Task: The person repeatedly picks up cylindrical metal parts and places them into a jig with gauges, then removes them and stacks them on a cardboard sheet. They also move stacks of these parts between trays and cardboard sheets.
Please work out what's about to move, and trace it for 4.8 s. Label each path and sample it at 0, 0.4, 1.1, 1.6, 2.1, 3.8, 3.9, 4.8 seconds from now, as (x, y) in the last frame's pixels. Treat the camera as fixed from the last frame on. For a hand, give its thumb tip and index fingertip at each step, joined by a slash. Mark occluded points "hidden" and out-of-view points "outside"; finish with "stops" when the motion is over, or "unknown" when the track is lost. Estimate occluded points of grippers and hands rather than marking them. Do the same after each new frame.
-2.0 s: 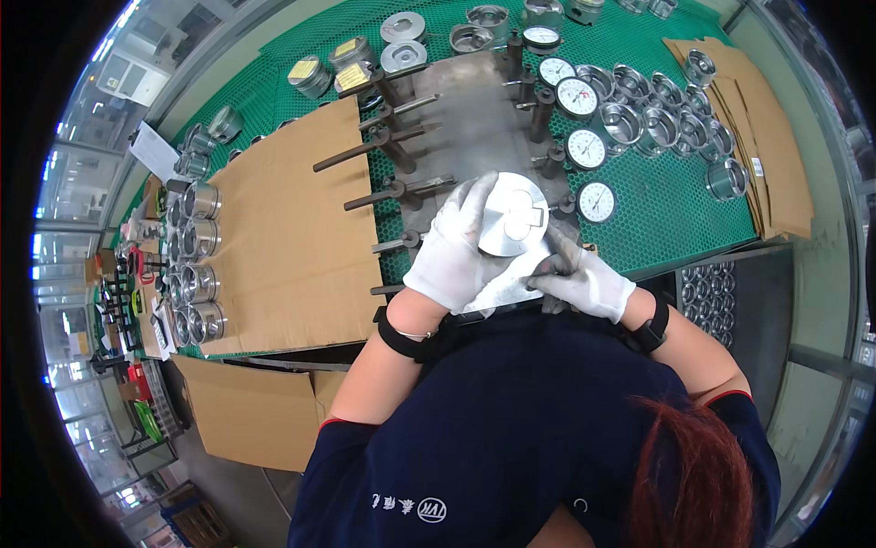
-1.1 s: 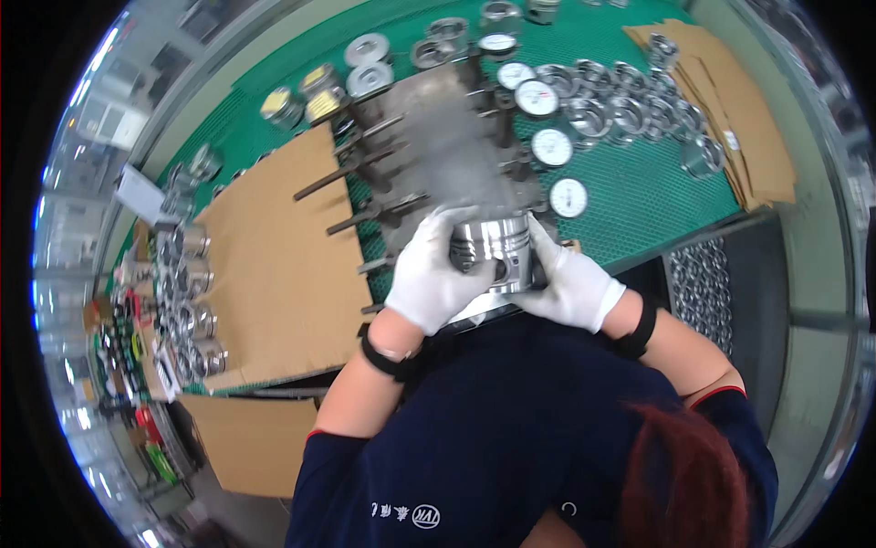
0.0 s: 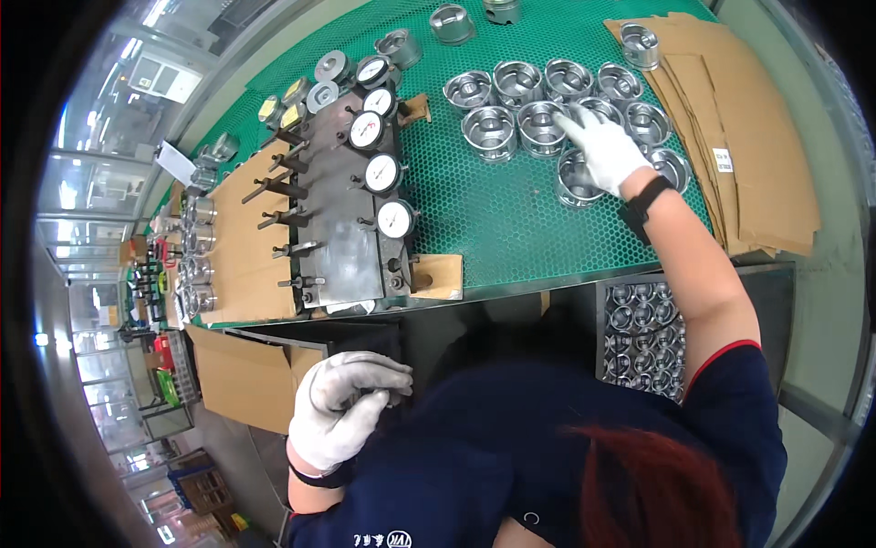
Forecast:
bunch of aluminium pistons: (565, 127) (567, 142) (647, 312) (650, 520) (628, 469) (582, 407) (581, 407) (589, 397)
bunch of aluminium pistons: (491, 105) (491, 105) (496, 112) (481, 143) (651, 378) (636, 399) (635, 402) (596, 481)
left hand: (385, 401)/(402, 386) (471, 240)/(477, 224) (505, 131)/(516, 95) (485, 144)/(491, 118) (682, 377)/(675, 371) (644, 409)/(654, 398) (642, 411)/(653, 401) (592, 489)/(599, 489)
right hand: (590, 155)/(566, 116) (573, 158)/(539, 122) (632, 328)/(641, 298) (643, 519)/(655, 517) (621, 472)/(627, 461) (575, 433)/(579, 434) (576, 431)/(578, 432) (597, 500)/(601, 488)

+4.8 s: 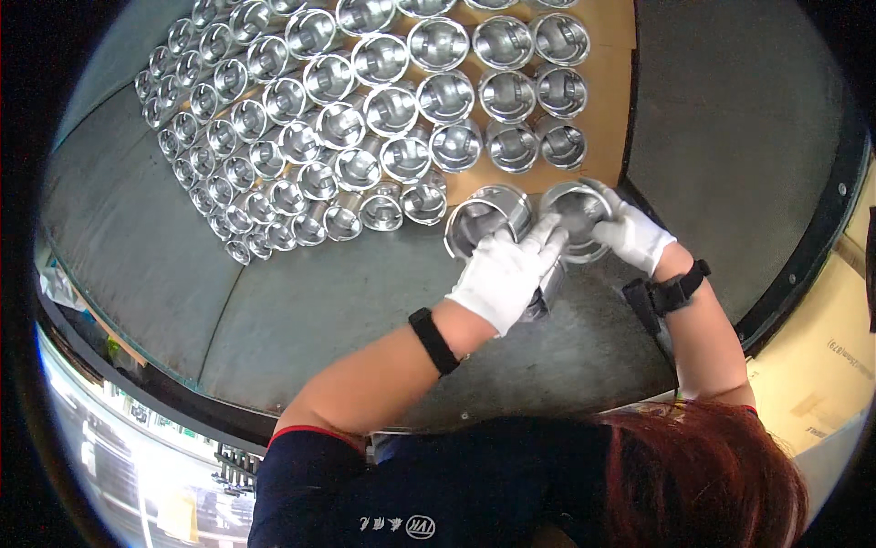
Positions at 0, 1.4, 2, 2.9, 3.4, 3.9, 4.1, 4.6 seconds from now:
bunch of aluminium pistons: (527, 233) (516, 186) stops
pair of aluminium pistons: (136, 408) (136, 408) (136, 408) (137, 400) (138, 429) outside (646, 400) (682, 86)
pair of aluminium pistons: (146, 418) (146, 418) (146, 418) (150, 393) (145, 412) (150, 401) (150, 438) (156, 537)
left hand: (531, 268)/(549, 234) (446, 211)/(440, 188) (208, 435)/(199, 421) (158, 399)/(152, 396) (150, 411)/(140, 404) (148, 407)/(132, 396) (147, 443)/(127, 441) unknown
right hand: (596, 229)/(582, 181) (590, 189)/(595, 166) (600, 170)/(594, 149) (138, 403)/(138, 398) (142, 429)/(138, 426) (391, 544)/outside (663, 396)/(675, 373) (696, 61)/(674, 74)

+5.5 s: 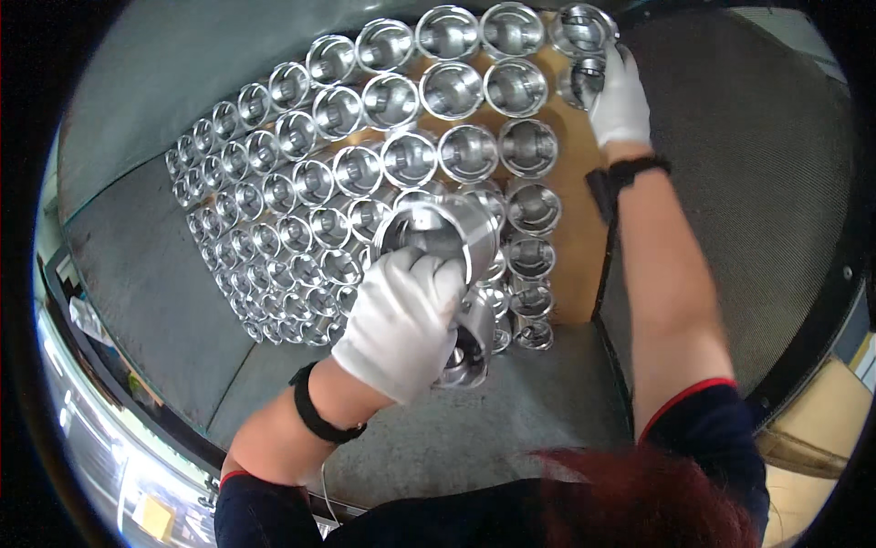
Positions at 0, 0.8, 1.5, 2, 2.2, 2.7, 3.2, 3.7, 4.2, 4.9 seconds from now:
pair of aluminium pistons: (441, 281) (596, 219) (622, 194) (576, 171) (591, 169) (591, 169) (591, 169) hidden hidden hidden
large folded cardboard sheet: hidden hidden hidden hidden hidden hidden hidden (429, 531) (429, 531) (437, 502)
left hand: (451, 303)/(451, 262) (582, 219)/(583, 196) (608, 195)/(608, 171) (578, 180)/(578, 157) (580, 208)/(601, 168) (379, 489)/(378, 470) (369, 525)/(364, 511) (404, 543)/(399, 533) (491, 536)/(495, 527) (493, 476)/(504, 469)
right hand: (592, 77)/(603, 44) (644, 501)/(663, 494) (633, 487)/(648, 479) (638, 473)/(650, 463) (642, 473)/(653, 464) (642, 483)/(651, 480) (548, 524)/(548, 515) (374, 519)/(366, 513) (344, 513)/(340, 510) (416, 517)/(412, 509)

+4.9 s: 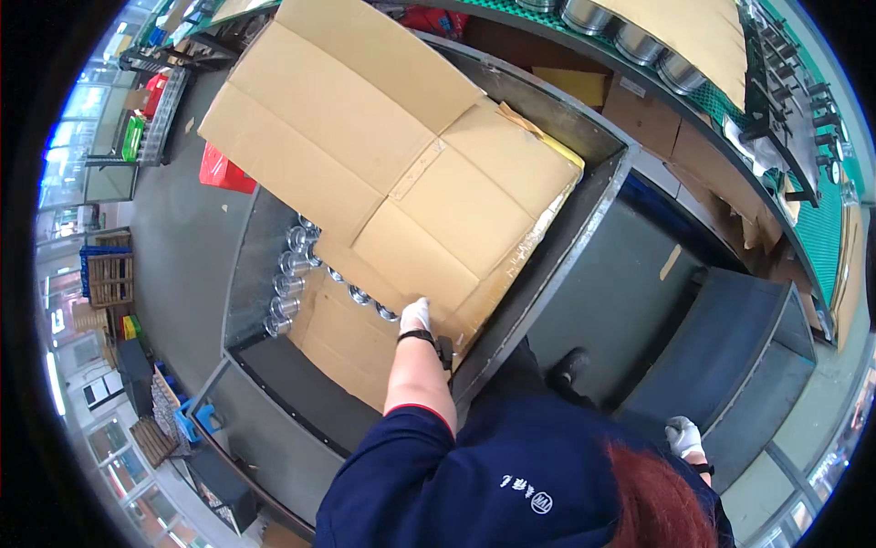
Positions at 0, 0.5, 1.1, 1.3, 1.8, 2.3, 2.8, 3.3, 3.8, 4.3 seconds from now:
large folded cardboard sheet: (404, 171) (401, 183) (695, 358) (773, 419) (822, 448) (751, 518) (751, 467) (734, 428) (728, 420) (748, 406)
left hand: (426, 299)/(420, 307) (399, 283)/(402, 276) (667, 543)/(688, 533) outside (686, 485)/(702, 458) (784, 408)/(808, 383) (714, 414)/(717, 405) (714, 412)/(716, 408) (715, 412)/(718, 408) (717, 403)/(720, 400)
right hand: (668, 431)/(669, 425) (658, 412)/(659, 406) (743, 509)/(730, 487) (746, 524)/(748, 516) unknown

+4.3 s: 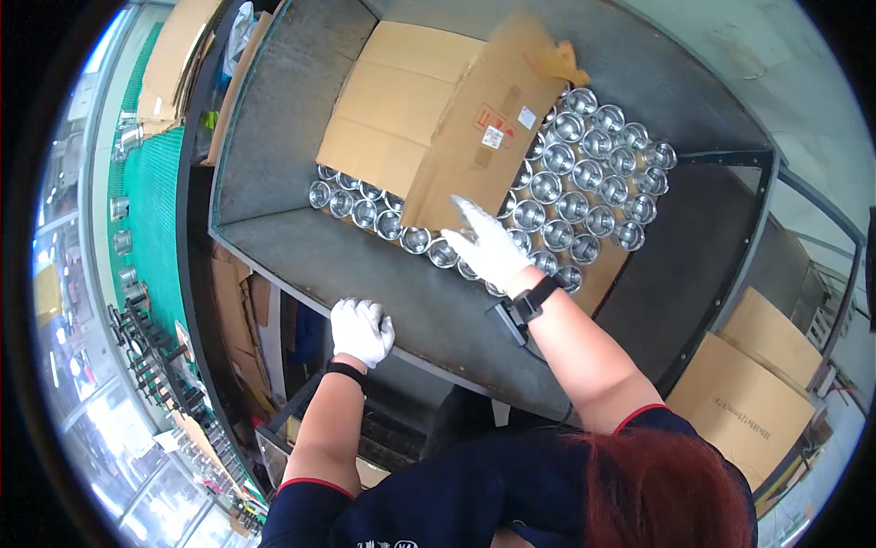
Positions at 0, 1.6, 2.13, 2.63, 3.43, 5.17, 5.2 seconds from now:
flat cardboard sheet: (364, 479) (364, 479) (364, 479) (356, 474) outside outside outside
left hand: (384, 322)/(378, 317) (437, 529)/(442, 524) (420, 484)/(425, 478) (386, 502)/(391, 494) outside (428, 525)/(418, 524) (424, 519)/(415, 518)
right hand: (447, 235)/(458, 200) (317, 479)/(313, 474) (342, 479)/(339, 473) (342, 477)/(340, 476) (314, 446)/(313, 441) (348, 481)/(345, 475) (348, 480)/(345, 474)

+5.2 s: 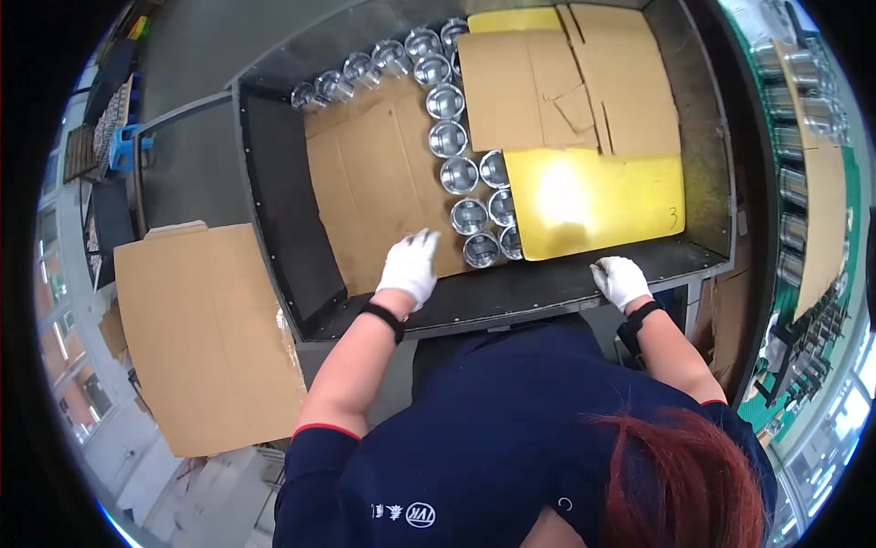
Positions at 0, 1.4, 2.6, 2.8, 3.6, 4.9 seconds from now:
bunch of four aluminium pistons: (490, 230) (410, 247) (405, 246) (398, 249) (482, 231) hidden
bunch of four aluminium pistons: (467, 159) (467, 159) (442, 190) (454, 217) (843, 229) (847, 214)
left hand: (428, 267)/(433, 233) (411, 262)/(422, 254) (411, 259)/(419, 253) (405, 259)/(412, 254) (470, 240)/(457, 213) (825, 209)/(833, 197)
right hand: (594, 266)/(602, 271) (506, 136)/(501, 128) (449, 208)/(457, 186) (473, 238)/(472, 211) (842, 223)/(845, 218) (834, 227)/(839, 230)

